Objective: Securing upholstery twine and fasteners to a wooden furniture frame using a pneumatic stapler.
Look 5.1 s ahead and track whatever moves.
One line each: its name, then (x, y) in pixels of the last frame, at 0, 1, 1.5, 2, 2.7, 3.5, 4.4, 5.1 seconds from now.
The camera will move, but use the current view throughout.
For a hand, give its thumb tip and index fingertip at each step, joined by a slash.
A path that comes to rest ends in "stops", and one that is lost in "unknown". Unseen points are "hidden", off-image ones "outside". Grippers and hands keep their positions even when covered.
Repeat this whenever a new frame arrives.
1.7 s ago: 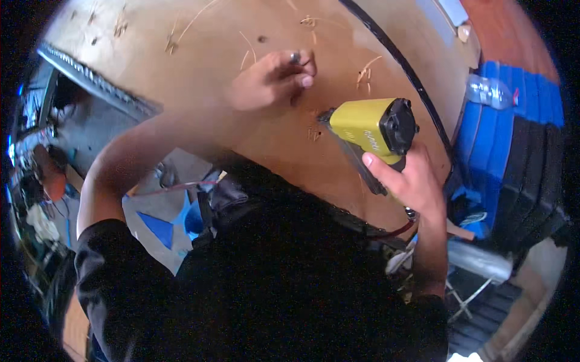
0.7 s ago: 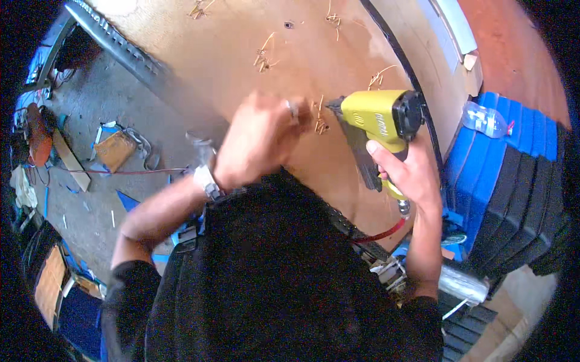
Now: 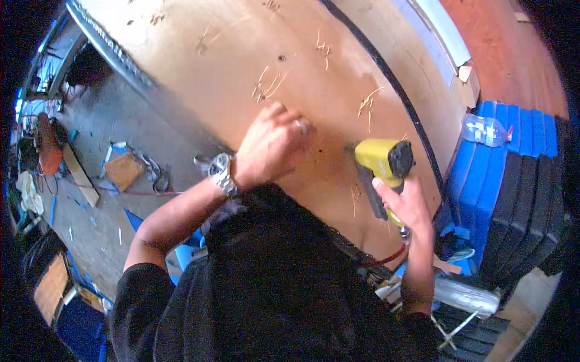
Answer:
yellow pneumatic stapler: (382, 161) (376, 158) (391, 120) (361, 72) (363, 69) (371, 148) (331, 133) (294, 92)
tan upholstery twine: (261, 89) (261, 89) (261, 89) (261, 89) (261, 89) (261, 89) (263, 92) (255, 64)
left hand: (297, 145)/(308, 130) (337, 69)/(338, 69) (321, 116)/(333, 103) (317, 118)/(347, 96) (322, 41)/(324, 38) (264, 105)/(263, 85) (258, 99)/(243, 102) (256, 67)/(252, 72)
right hand: (377, 180)/(377, 166) (371, 178)/(375, 173) (383, 145)/(381, 144) (357, 96)/(364, 106) (357, 93)/(361, 96) (362, 178)/(363, 169) (320, 164)/(328, 150) (283, 116)/(298, 114)

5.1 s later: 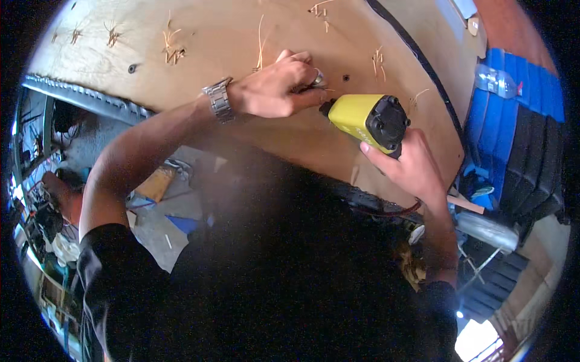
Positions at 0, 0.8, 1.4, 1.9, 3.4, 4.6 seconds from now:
yellow pneumatic stapler: (366, 120) (376, 124) (389, 129) (377, 151) (360, 33) (362, 34)
tan upholstery twine: (324, 94) (326, 116) (331, 121) stops
tan upholstery twine: (318, 11) (318, 11) (318, 11) (320, 18) (317, 20) (322, 25)
left hand: (326, 97)/(315, 96) (307, 143)/(319, 134) (310, 160)/(326, 146) (317, 14)/(317, 11) (325, 86)/(324, 82) (319, 16)/(319, 9)
right hand: (365, 150)/(370, 138) (371, 152)/(371, 139) (378, 156)/(377, 137) (370, 174)/(374, 157) (358, 60)/(367, 77) (355, 60)/(363, 71)

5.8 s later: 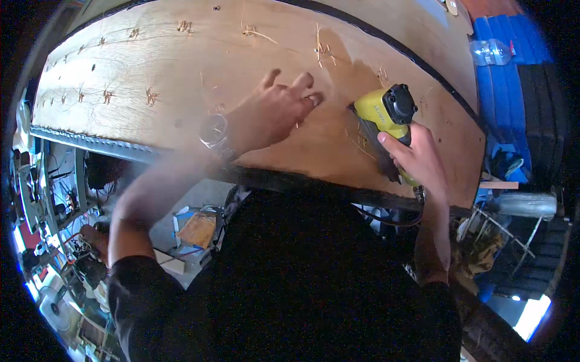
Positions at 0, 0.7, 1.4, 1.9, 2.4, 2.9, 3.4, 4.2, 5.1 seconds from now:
yellow pneumatic stapler: (384, 112) (383, 113) (386, 115) (330, 102) (329, 104) (336, 96) (351, 99) (370, 86) (371, 87)
tan upholstery twine: (297, 125) (302, 122) (295, 116) (280, 111) (282, 119) stops
left hand: (306, 113)/(318, 101) (307, 107)/(304, 121) (290, 95)/(279, 102) (289, 69)/(274, 84) (299, 79)/(286, 94) (283, 148)/(285, 138) (290, 159)/(294, 149) (250, 24)/(249, 24) (244, 15)/(246, 17)
right hand: (380, 137)/(384, 128) (381, 136)/(385, 128) (383, 139)/(387, 131) (336, 132)/(335, 118) (329, 131)/(334, 122) (338, 127)/(338, 115) (352, 127)/(349, 115) (369, 106)/(375, 98) (363, 104)/(369, 107)

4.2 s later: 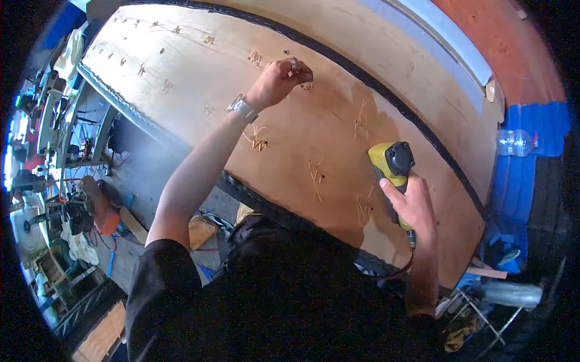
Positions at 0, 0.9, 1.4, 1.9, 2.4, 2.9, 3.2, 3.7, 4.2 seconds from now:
yellow pneumatic stapler: (391, 163) (392, 165) (386, 154) (347, 117) (332, 121) (348, 110) (333, 106) (372, 136) (355, 140)
tan upholstery twine: (305, 84) (305, 82) (306, 85) (311, 92) (311, 93) (313, 95) (317, 96) (309, 87) (309, 87)
left hand: (308, 76)/(307, 75) (306, 68)/(307, 70) (304, 119)/(310, 114) (290, 150)/(309, 139) (296, 153)/(317, 137) (302, 109)/(311, 101) (314, 86)/(320, 78) (280, 121)/(301, 102) (248, 140)/(257, 139)
right hand: (384, 181)/(392, 174) (380, 178)/(385, 182) (374, 168)/(383, 167) (335, 139)/(343, 153) (317, 142)/(328, 148) (331, 129)/(336, 140) (322, 124)/(330, 134) (354, 153)/(357, 160) (341, 162)/(353, 160)

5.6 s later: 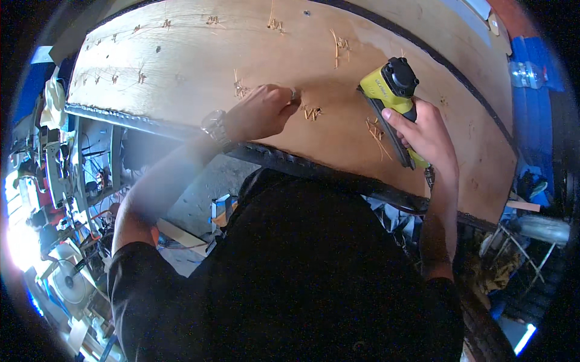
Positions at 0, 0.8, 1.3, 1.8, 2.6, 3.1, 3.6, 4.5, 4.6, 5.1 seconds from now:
yellow pneumatic stapler: (388, 87) (391, 90) (377, 94) (349, 100) (352, 95) (373, 98) (372, 103) (369, 102) (367, 94) (298, 28)
tan upholstery twine: (311, 113) (310, 112) (298, 104) (303, 108) (301, 101) (307, 111) stops
left hand: (294, 106)/(291, 104) (321, 108)/(315, 109) (301, 66)/(298, 71) (312, 70)/(310, 74) (301, 132)/(308, 121) (303, 124)/(311, 111) (281, 27)/(281, 20) (286, 57)/(284, 58) (286, 66)/(285, 65) (289, 77)/(286, 75)
right hand: (386, 113)/(389, 100) (390, 112)/(397, 110) (367, 119)/(374, 114) (344, 128)/(359, 120) (351, 122)/(356, 115) (369, 122)/(374, 116) (367, 126)/(374, 114) (365, 126)/(374, 115) (363, 117)/(369, 110) (300, 50)/(313, 59)

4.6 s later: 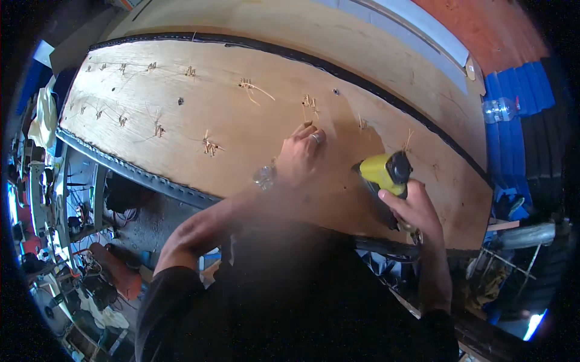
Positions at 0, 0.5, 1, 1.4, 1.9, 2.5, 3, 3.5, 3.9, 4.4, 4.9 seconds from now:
yellow pneumatic stapler: (385, 173) (337, 112) (339, 114) (342, 107) (381, 120) (377, 155) (367, 161) (376, 154) (385, 153) (380, 153) (343, 153)
tan upholstery twine: (277, 161) (277, 161) (277, 161) (277, 161) (277, 161) (286, 165) (277, 169) (279, 168) (276, 150) (289, 155) (280, 161)
left hand: (317, 144)/(317, 143) (319, 156)/(318, 153) (322, 156)/(323, 153) (305, 95)/(305, 89) (287, 101)/(291, 92) (287, 159)/(286, 157) (262, 157)/(270, 132) (269, 146)/(275, 143) (284, 166)/(292, 160) (293, 162)/(295, 166) (293, 168)/(286, 170)
right hand: (383, 193)/(385, 185) (340, 135)/(348, 144) (339, 137)/(348, 145) (341, 128)/(348, 138) (373, 143)/(376, 149) (375, 181)/(378, 173) (370, 186)/(373, 176) (376, 178)/(377, 168) (380, 172)/(385, 168) (376, 173)/(381, 167) (339, 178)/(346, 166)

